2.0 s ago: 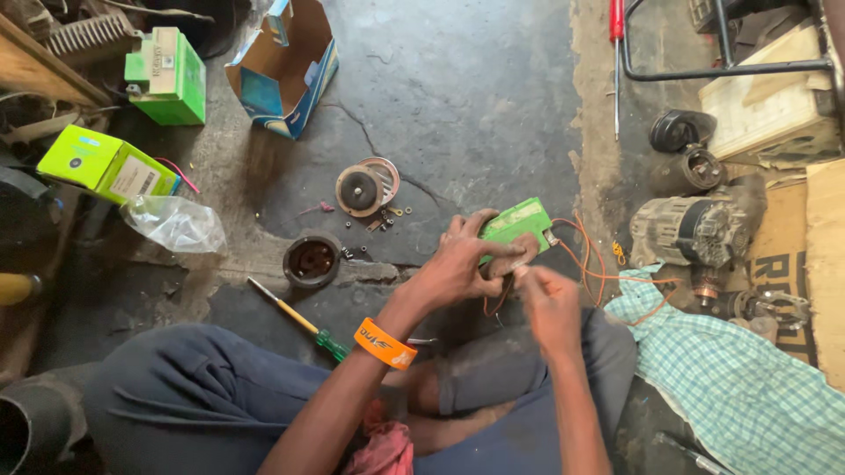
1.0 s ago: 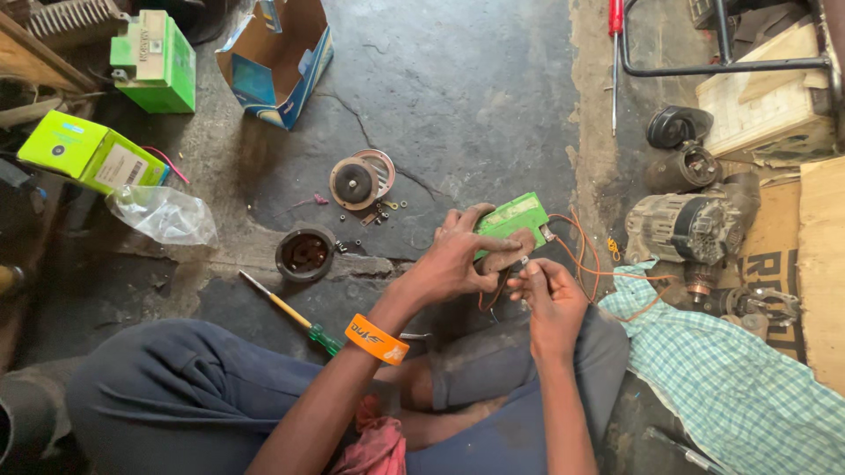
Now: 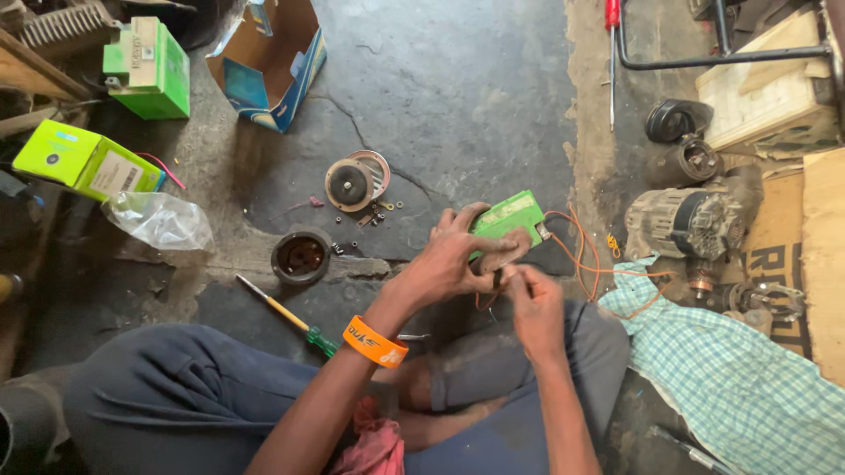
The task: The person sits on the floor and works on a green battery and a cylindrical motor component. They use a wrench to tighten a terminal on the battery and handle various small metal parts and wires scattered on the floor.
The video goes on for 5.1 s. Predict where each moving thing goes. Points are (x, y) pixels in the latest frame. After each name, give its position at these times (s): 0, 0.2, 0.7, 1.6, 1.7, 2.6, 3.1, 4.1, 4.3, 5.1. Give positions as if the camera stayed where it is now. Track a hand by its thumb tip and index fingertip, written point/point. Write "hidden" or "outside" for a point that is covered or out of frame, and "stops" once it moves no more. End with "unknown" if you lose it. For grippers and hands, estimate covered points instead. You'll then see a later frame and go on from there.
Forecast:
small metal contact strip: (507, 270) (501, 271) (520, 256) (525, 273) (520, 275) (517, 260) (524, 260) (499, 272) stops
right hand: (513, 265)/(504, 277) (511, 267)/(500, 279) (514, 266)/(503, 284) (531, 267)/(519, 263) (532, 266)/(523, 261) (517, 267)/(509, 263) (515, 263)/(507, 279) (514, 263)/(508, 285) (516, 267)/(508, 284) (524, 263)/(516, 284)

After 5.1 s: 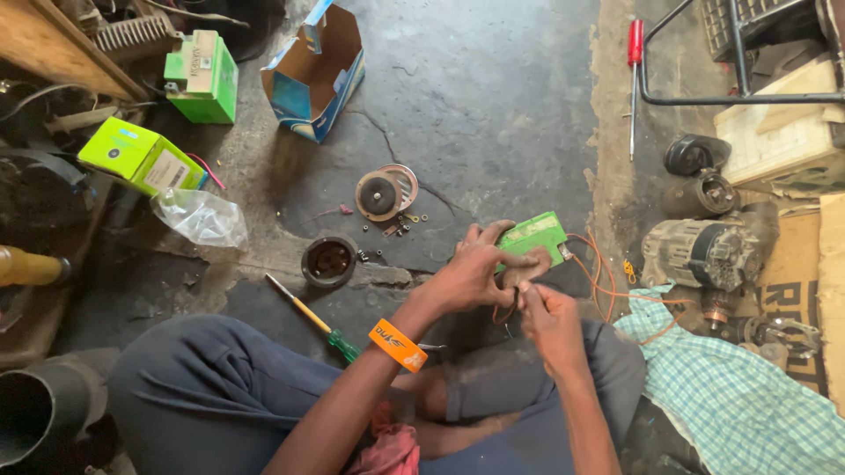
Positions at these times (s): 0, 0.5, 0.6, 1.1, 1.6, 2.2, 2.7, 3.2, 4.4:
small metal contact strip: (522, 288) (547, 264) (527, 282) (541, 278) (536, 280) (536, 272) (533, 270) (522, 285) (564, 279)
right hand: (543, 280)/(534, 300) (546, 278)/(537, 298) (538, 282)/(530, 303) (549, 282)/(547, 276) (540, 283)/(540, 280) (533, 285)/(523, 292) (529, 281)/(523, 298) (533, 285)/(523, 298) (556, 286)/(547, 299)

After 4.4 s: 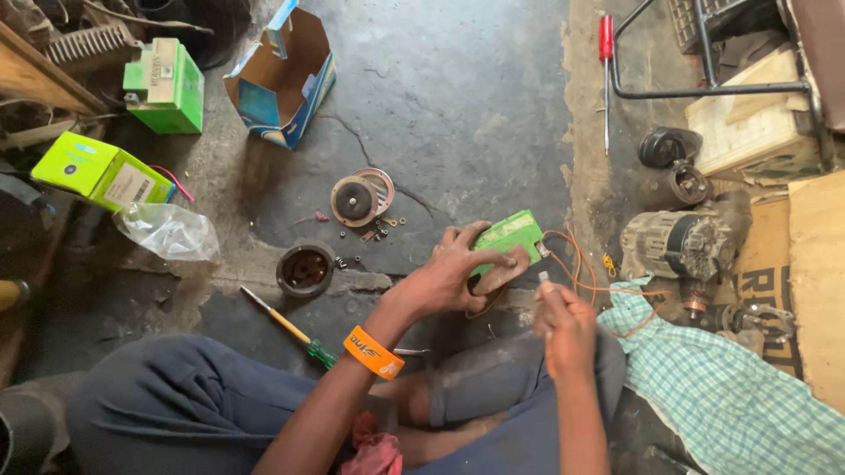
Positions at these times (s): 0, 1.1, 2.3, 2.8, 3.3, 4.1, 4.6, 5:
brown sandpaper piece: (503, 270) (512, 255) (503, 254) stops
small metal contact strip: (544, 278) (541, 279) (522, 277) (514, 277) (507, 279) (502, 281) (525, 273) (515, 282)
left hand: (482, 299)/(512, 257) (500, 281)/(519, 256) stops
right hand: (537, 285)/(528, 299) (550, 285)/(541, 300) (529, 282)/(523, 298) (517, 283)/(513, 304) (518, 282)/(514, 304) (513, 283)/(513, 310) (527, 279)/(519, 294) (520, 288)/(522, 274)

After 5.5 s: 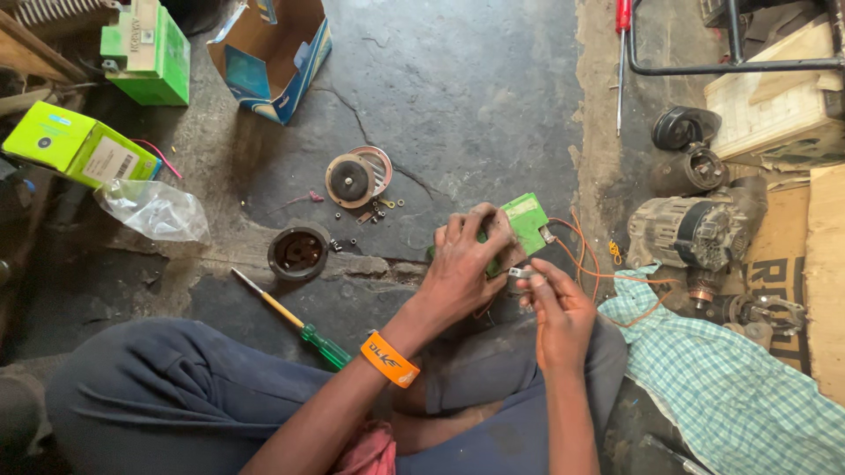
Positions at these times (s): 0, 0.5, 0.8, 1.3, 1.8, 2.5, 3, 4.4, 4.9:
brown sandpaper piece: (508, 244) (504, 242) (504, 246) (505, 244) (502, 245) (493, 225) hidden (504, 246) (510, 253)
small metal contact strip: (520, 273) (517, 252) (521, 249) (521, 245) (502, 260) (527, 294) (534, 267) (511, 257) (521, 267)
left hand: (505, 275)/(511, 229) (508, 275)/(508, 229) (503, 273)/(505, 226) (501, 279)/(499, 224) (502, 281)/(499, 226) (527, 276)/(518, 272) (517, 255)/(524, 249) (507, 276)/(504, 225) (510, 278)/(499, 220)
right hand: (530, 278)/(532, 259) (525, 270)/(515, 271) (523, 270)/(515, 278) (521, 264)/(515, 275) (513, 272)/(508, 281) (528, 304)/(521, 311) (582, 369)/(619, 346) (523, 271)/(519, 270) (524, 267)/(520, 281)

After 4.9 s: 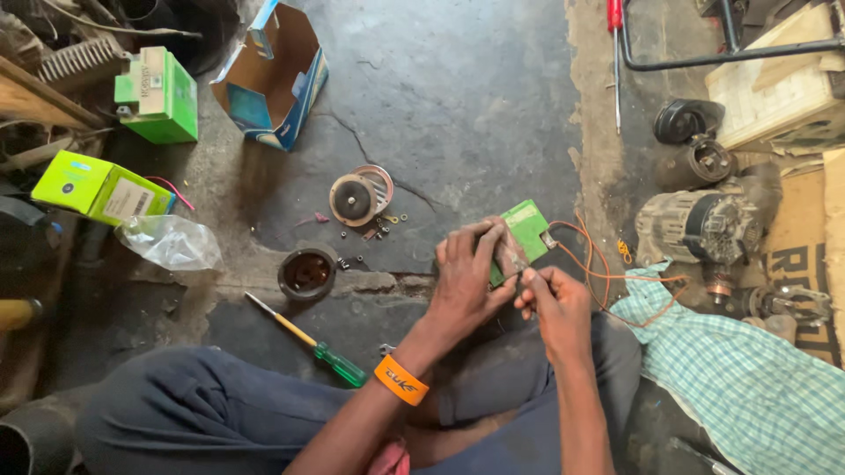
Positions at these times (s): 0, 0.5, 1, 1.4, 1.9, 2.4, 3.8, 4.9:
green battery with orange wires: (520, 231) (520, 231) (509, 222) (493, 247) (485, 232) (483, 236) (495, 250) (495, 250)
brown sandpaper piece: (508, 251) (503, 238) (508, 246) (511, 244) (509, 256) (514, 250) (517, 248) (523, 241)
small metal contact strip: (522, 264) (516, 252) (541, 249) (560, 236) (540, 240) (543, 243) (513, 258) (513, 260)
left hand: (511, 275)/(496, 218) (509, 269)/(495, 211) (485, 251)/(476, 226) (485, 261)/(497, 223) (512, 268)/(505, 238) (494, 275)/(520, 234) (507, 267)/(514, 234) (513, 274)/(518, 231)
right hand: (525, 264)/(521, 278) (527, 267)/(526, 287) (550, 259)/(539, 271) (565, 253)/(550, 257) (548, 255)/(536, 261) (550, 257)/(539, 269) (524, 262)/(526, 282) (525, 266)/(527, 285)

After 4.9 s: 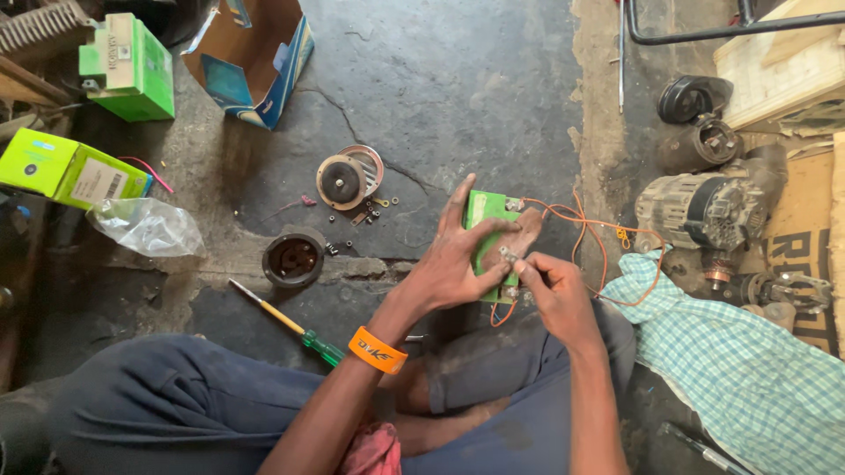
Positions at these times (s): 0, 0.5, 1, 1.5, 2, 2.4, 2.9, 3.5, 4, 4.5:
brown sandpaper piece: (518, 237) (516, 235) (513, 237) (515, 244) (514, 244) (514, 238) (512, 248) (507, 249) stops
right hand: (521, 263)/(523, 282) (518, 267)/(522, 287) (517, 270)/(522, 291) (516, 263)/(522, 286) (516, 266)/(523, 290) (517, 263)/(523, 288) (521, 263)/(521, 284) (520, 271)/(519, 245) (522, 263)/(518, 255) (520, 264)/(521, 266)

